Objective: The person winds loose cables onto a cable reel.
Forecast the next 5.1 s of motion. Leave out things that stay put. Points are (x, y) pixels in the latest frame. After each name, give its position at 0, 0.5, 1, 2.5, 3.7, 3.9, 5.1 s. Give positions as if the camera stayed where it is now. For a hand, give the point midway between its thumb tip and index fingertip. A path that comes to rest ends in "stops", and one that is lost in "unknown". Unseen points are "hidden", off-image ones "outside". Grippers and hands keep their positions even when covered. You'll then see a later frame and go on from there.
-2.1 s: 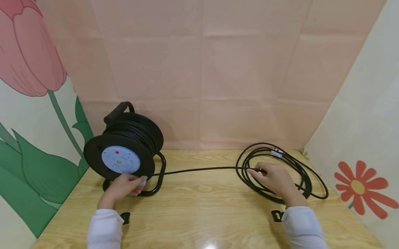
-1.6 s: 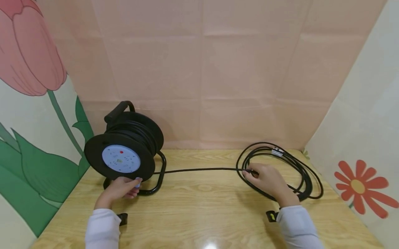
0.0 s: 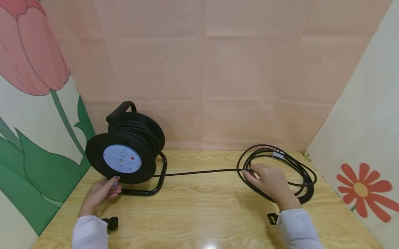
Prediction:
left hand: (129, 181) (122, 176) (114, 171) (100, 158) (101, 143) (104, 141) (125, 138)
right hand: (259, 175) (255, 174) (248, 172) (226, 177) (211, 171) (207, 174) (189, 174)

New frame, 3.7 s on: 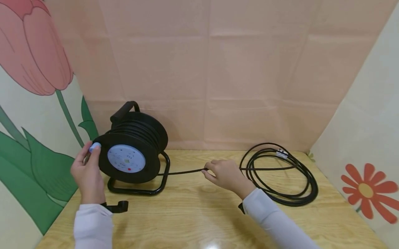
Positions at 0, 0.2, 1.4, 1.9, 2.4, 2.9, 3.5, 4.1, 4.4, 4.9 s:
left hand: (105, 143) (109, 141) (129, 138) (140, 142) (150, 147) (157, 151) (160, 155) (162, 158) stops
right hand: (215, 171) (211, 174) (193, 175) (186, 176) (177, 178) (176, 180) (192, 184) (221, 181) (247, 172) (270, 169)

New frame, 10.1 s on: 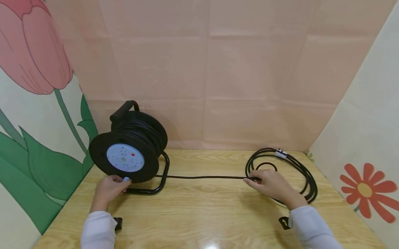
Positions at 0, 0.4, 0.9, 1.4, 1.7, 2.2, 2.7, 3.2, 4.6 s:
loose coiled black cable: (249, 177) (249, 177) (249, 174) (248, 174) (248, 174) (245, 175) (248, 166) (248, 166) (248, 169)
left hand: (138, 184) (133, 181) (130, 179) (122, 174) (120, 173) (112, 166) (107, 161) (102, 156) (111, 140)
right hand: (259, 182) (259, 183) (256, 179) (255, 179) (254, 179) (245, 179) (238, 180) (229, 175) (211, 174)

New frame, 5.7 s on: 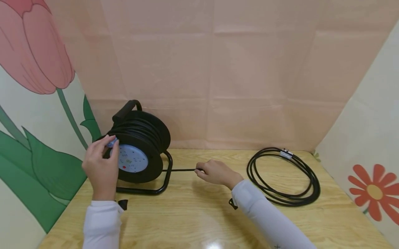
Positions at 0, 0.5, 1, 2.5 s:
loose coiled black cable: (250, 169) (250, 170) (251, 169) (253, 178)
left hand: (126, 139) (127, 139) (122, 140) (117, 140)
right hand: (207, 173) (219, 180) (247, 185) (320, 191)

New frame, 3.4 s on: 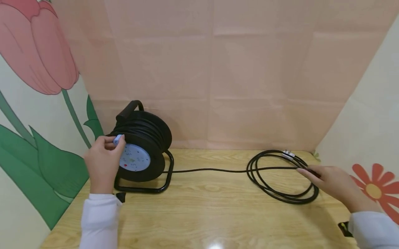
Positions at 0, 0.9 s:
left hand: (129, 139) (146, 143)
right hand: (312, 173) (300, 175)

